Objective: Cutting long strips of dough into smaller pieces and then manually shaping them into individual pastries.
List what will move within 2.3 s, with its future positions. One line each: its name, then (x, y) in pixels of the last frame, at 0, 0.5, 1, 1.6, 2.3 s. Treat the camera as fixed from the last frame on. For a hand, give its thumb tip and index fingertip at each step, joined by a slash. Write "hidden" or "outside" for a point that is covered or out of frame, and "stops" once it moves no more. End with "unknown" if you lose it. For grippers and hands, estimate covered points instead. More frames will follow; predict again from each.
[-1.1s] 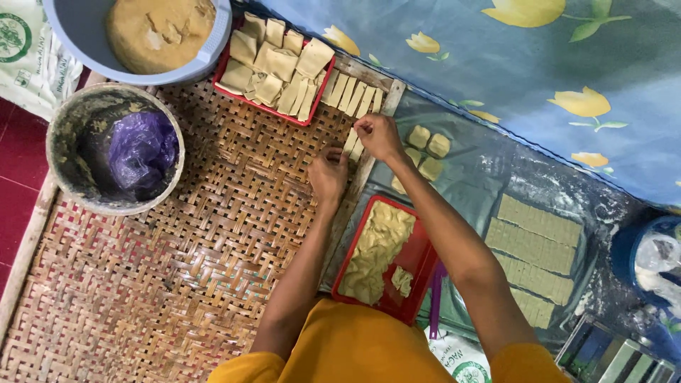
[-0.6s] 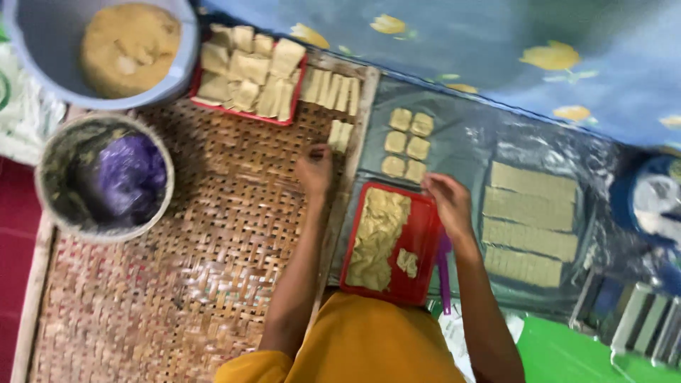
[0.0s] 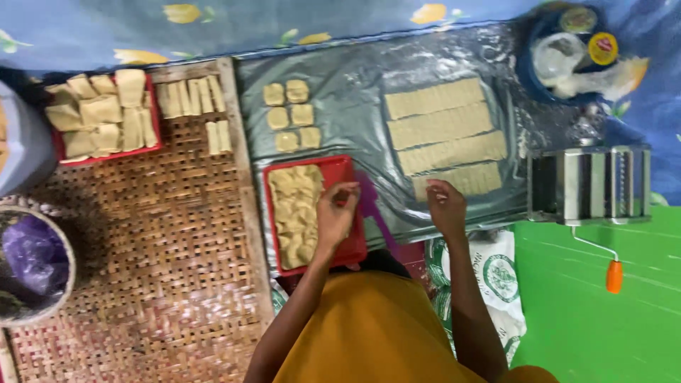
small dough strip: (419, 188) (419, 188) (414, 198) (398, 206) (312, 257)
small dough strip: (424, 195) (424, 195) (424, 195) (436, 204) (371, 253)
left hand: (354, 192)/(357, 183) (404, 193)/(407, 180) (408, 193)/(405, 189) (406, 195)/(402, 191) (285, 234)/(308, 229)
right hand: (430, 190)/(427, 181) (417, 183)/(413, 174) (416, 188)/(418, 184) (428, 204)/(425, 201) (382, 257)/(372, 257)

